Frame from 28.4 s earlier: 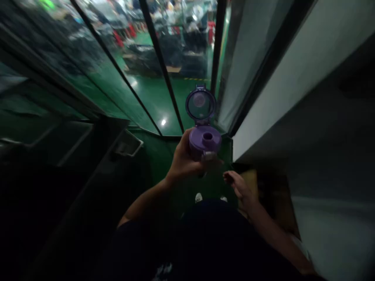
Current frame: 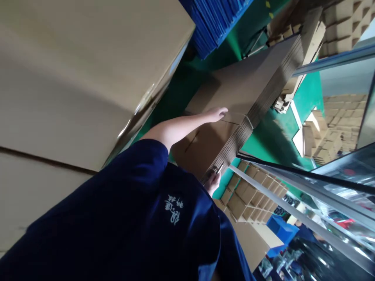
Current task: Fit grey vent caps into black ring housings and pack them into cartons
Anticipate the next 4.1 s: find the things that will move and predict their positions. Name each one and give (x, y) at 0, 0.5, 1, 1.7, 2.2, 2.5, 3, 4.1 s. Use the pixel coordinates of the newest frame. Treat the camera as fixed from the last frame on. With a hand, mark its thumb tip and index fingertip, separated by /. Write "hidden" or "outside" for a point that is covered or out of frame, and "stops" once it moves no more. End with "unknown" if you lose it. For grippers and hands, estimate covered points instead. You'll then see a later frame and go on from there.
strapped bundle of flattened cardboard cartons: (237, 109) (240, 109) (232, 113) (229, 113) (231, 112) stops
left hand: (222, 116)/(228, 112) (238, 122)/(241, 116) (243, 117)/(242, 115) (250, 116)/(251, 118) (245, 120)/(246, 121) (248, 119)/(247, 122) stops

